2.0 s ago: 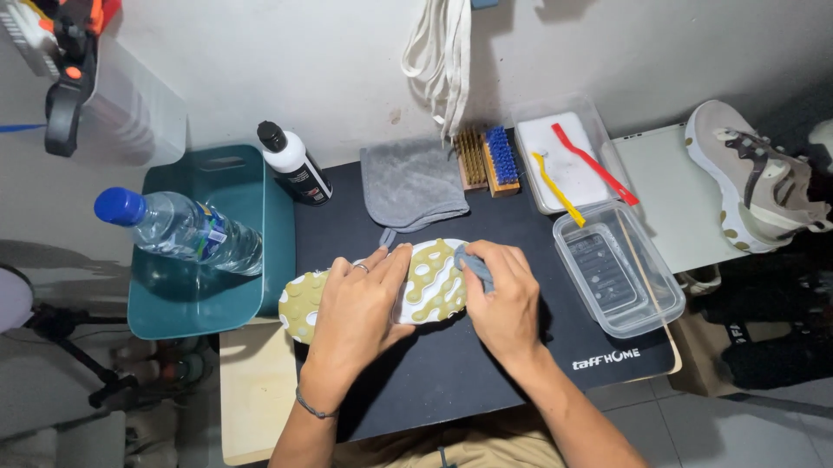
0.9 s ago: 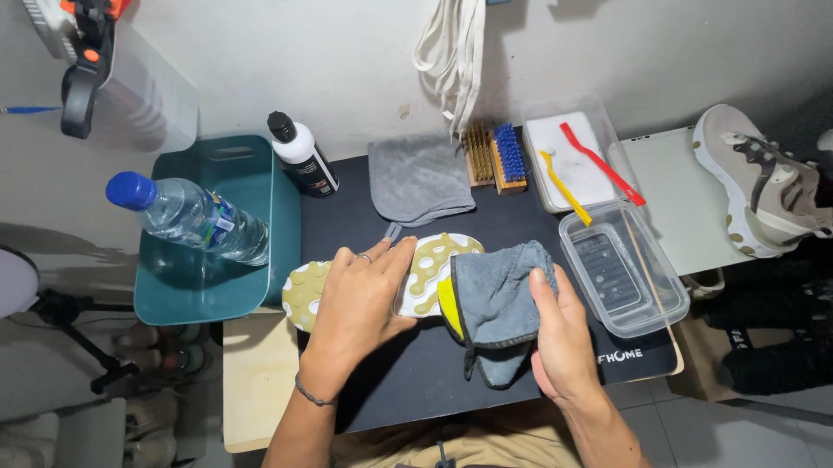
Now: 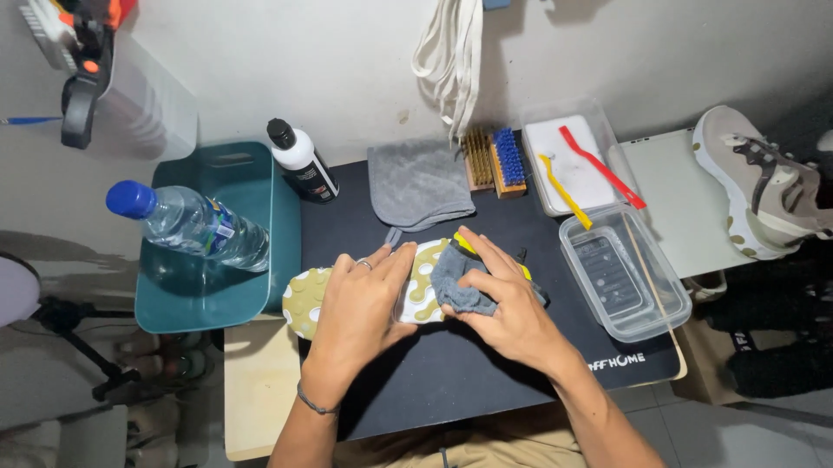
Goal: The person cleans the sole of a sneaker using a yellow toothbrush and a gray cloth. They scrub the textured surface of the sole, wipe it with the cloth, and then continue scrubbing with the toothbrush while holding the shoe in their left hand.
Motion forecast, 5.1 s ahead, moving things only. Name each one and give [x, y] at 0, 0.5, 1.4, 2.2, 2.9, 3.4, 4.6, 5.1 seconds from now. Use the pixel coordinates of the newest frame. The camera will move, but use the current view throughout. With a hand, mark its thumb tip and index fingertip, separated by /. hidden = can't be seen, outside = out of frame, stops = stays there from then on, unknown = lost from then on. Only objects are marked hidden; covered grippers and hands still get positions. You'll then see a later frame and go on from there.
gray cloth with yellow underside: [471, 279] [482, 248] [486, 266] [489, 270] [483, 269] [479, 270] [463, 248] [448, 261]
left hand: [407, 330]/[413, 249] [405, 327]/[411, 249] [409, 329]/[415, 251] [408, 327]/[413, 249] [408, 328]/[412, 250] [408, 328]/[412, 249] [395, 330]/[408, 239] [396, 330]/[404, 232]
right hand: [447, 311]/[460, 291] [468, 251]/[483, 247] [488, 280]/[487, 255] [488, 272]/[475, 256] [491, 272]/[471, 266] [491, 272]/[473, 269] [459, 247]/[456, 234] [464, 272]/[445, 251]

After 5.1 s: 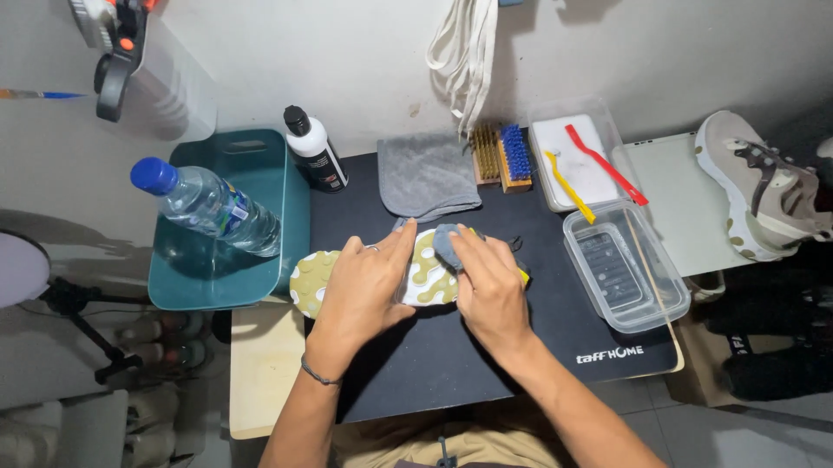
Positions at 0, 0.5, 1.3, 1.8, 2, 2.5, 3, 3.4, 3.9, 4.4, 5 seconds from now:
gray cloth with yellow underside: [456, 247] [473, 242] [468, 275] [502, 278] [473, 278] [473, 275] [475, 276] [474, 275] [459, 288] [458, 286] [489, 246]
left hand: [402, 315]/[413, 218] [401, 318]/[416, 233] [405, 315]/[416, 234] [404, 316]/[419, 232] [411, 313]/[417, 229] [422, 314]/[419, 229] stops
right hand: [470, 258]/[452, 237] [488, 252]/[474, 235] [481, 284]/[465, 269] [508, 279]/[501, 249] [459, 290]/[465, 264] [481, 274]/[461, 271] [453, 297]/[463, 275] [459, 278]/[458, 271] [447, 282]/[447, 278] [442, 276]/[450, 278] [476, 234]/[488, 239]

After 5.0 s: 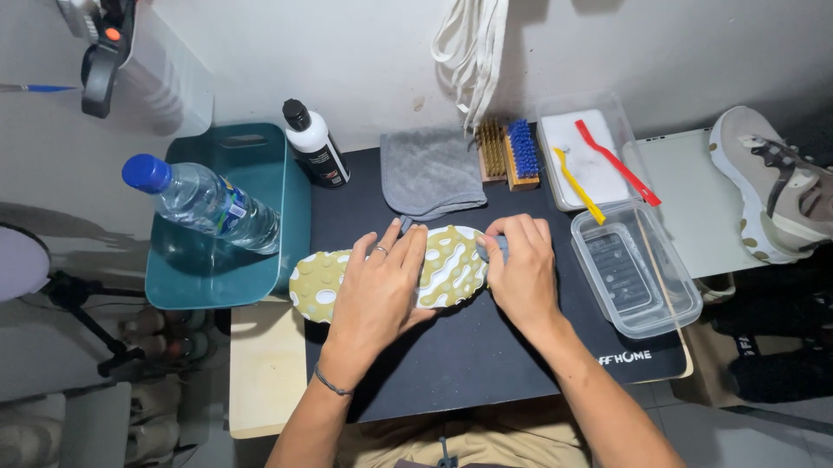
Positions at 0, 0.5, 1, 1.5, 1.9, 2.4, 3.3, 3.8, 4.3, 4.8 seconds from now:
sneaker with white and olive sole: [391, 273] [388, 273] [391, 275] [390, 274] [389, 274] [390, 273] [390, 272] [396, 275] [404, 318] [416, 303]
gray cloth with yellow underside: [493, 247] [485, 262] [486, 306] [473, 248] [462, 241] [479, 292] [463, 295] [516, 252] [444, 177] [447, 176]
left hand: [426, 315]/[424, 232] [425, 315]/[422, 231] [405, 286]/[420, 229] [427, 315]/[422, 231] [427, 316]/[420, 229] [428, 299]/[419, 215] [405, 308]/[416, 236] [413, 325]/[408, 226] [426, 363]/[417, 264] [404, 336]/[445, 261]
right hand: [481, 235]/[493, 240] [484, 266]/[479, 261] [447, 327]/[429, 317] [471, 251]/[464, 243] [461, 234]/[456, 225] [447, 302]/[426, 287] [471, 298]/[455, 286] [507, 216]/[505, 198] [481, 135]/[480, 128] [496, 244]/[462, 259]

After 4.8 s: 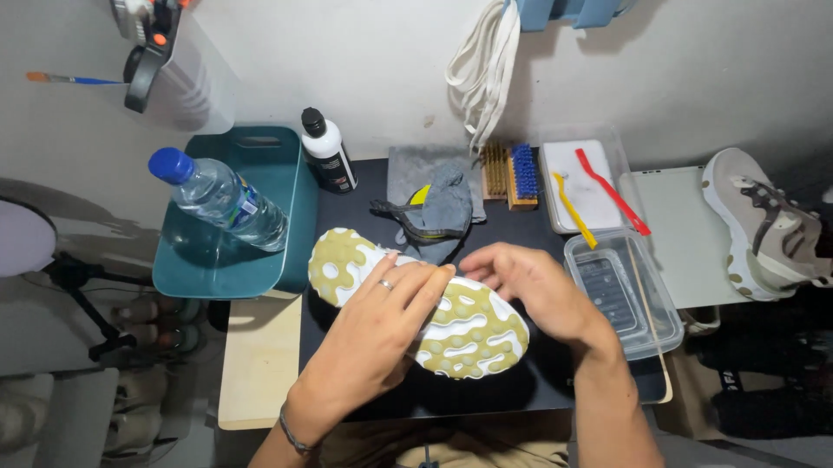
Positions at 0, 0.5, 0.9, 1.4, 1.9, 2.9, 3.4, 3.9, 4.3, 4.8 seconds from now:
sneaker with white and olive sole: [416, 307] [423, 259] [419, 209] [418, 207] [420, 207] [423, 206] [425, 208] [430, 208] stops
yellow toothbrush: [573, 211] [573, 211] [573, 211] [573, 211] [573, 211] [573, 211] [574, 204] [598, 205] [612, 218] [629, 234]
left hand: [401, 338]/[448, 270] [388, 295]/[373, 223] [386, 212]/[420, 208] [386, 194]/[434, 197] [386, 218]/[447, 220] [393, 229]/[445, 216] [390, 230]/[458, 232] [398, 234]/[467, 227] stops
right hand: [497, 258]/[462, 270] [459, 333]/[456, 260] [437, 262]/[439, 220] [436, 260]/[458, 228] [456, 254]/[476, 241] [431, 300]/[445, 291] [586, 219]/[587, 207] [605, 222]/[605, 204] [623, 238]/[617, 220] [630, 251]/[630, 230]

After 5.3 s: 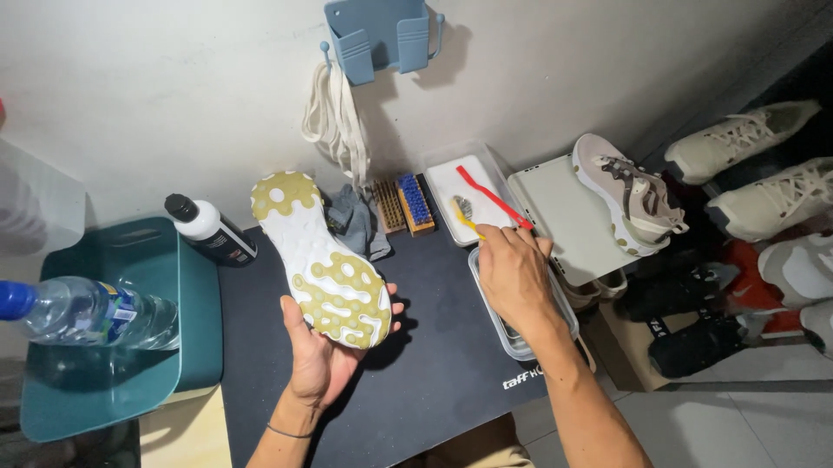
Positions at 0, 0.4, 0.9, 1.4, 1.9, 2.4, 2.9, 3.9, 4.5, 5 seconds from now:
yellow toothbrush: [478, 231] [478, 226] [477, 234] [475, 232] [480, 224] [481, 227] [542, 296] [518, 291] stops
right hand: [486, 247]/[476, 229] [492, 245]/[477, 226] [491, 250]/[474, 233] [493, 261]/[482, 225] [502, 262]/[488, 225] [503, 260]/[490, 226] [561, 318]/[547, 298] [541, 312]/[520, 290] stops

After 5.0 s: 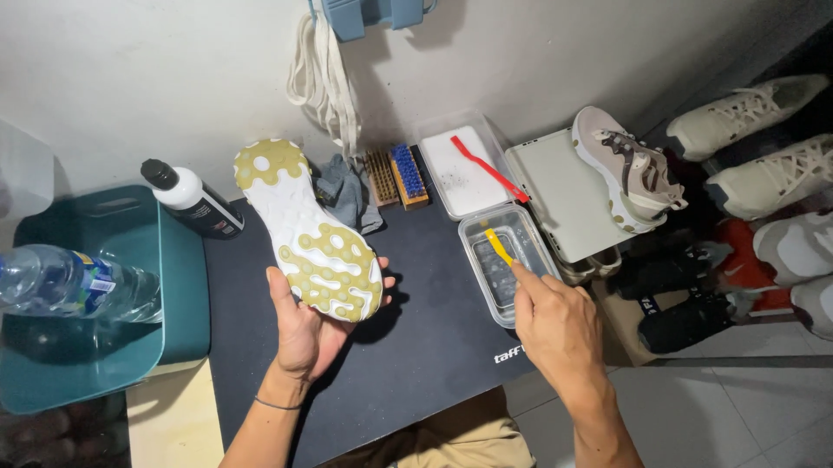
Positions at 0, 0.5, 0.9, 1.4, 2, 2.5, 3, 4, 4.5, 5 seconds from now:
sneaker with white and olive sole: [303, 229] [302, 231] [302, 231] [300, 232] [289, 238] [274, 246] [275, 243] [275, 244] [271, 250] [263, 257]
yellow toothbrush: [513, 265] [503, 269] [514, 270] [521, 274] [530, 275] [390, 303] [383, 299] [394, 277] [386, 298] [360, 314]
left hand: [269, 272]/[352, 240] [266, 273]/[354, 242] [265, 271]/[353, 240] [265, 271]/[352, 241] [255, 267]/[330, 233] [225, 271]/[316, 242] [240, 258]/[296, 240] [228, 265]/[297, 233] [224, 262]/[292, 235] [208, 259]/[285, 235]
right hand: [530, 290]/[514, 265] [521, 291]/[504, 269] [532, 292]/[517, 269] [535, 293]/[526, 273] [539, 299]/[536, 288] [381, 299]/[395, 314] [344, 314]/[369, 312] [351, 278]/[382, 289] [343, 301]/[374, 308] [318, 326]/[347, 329]

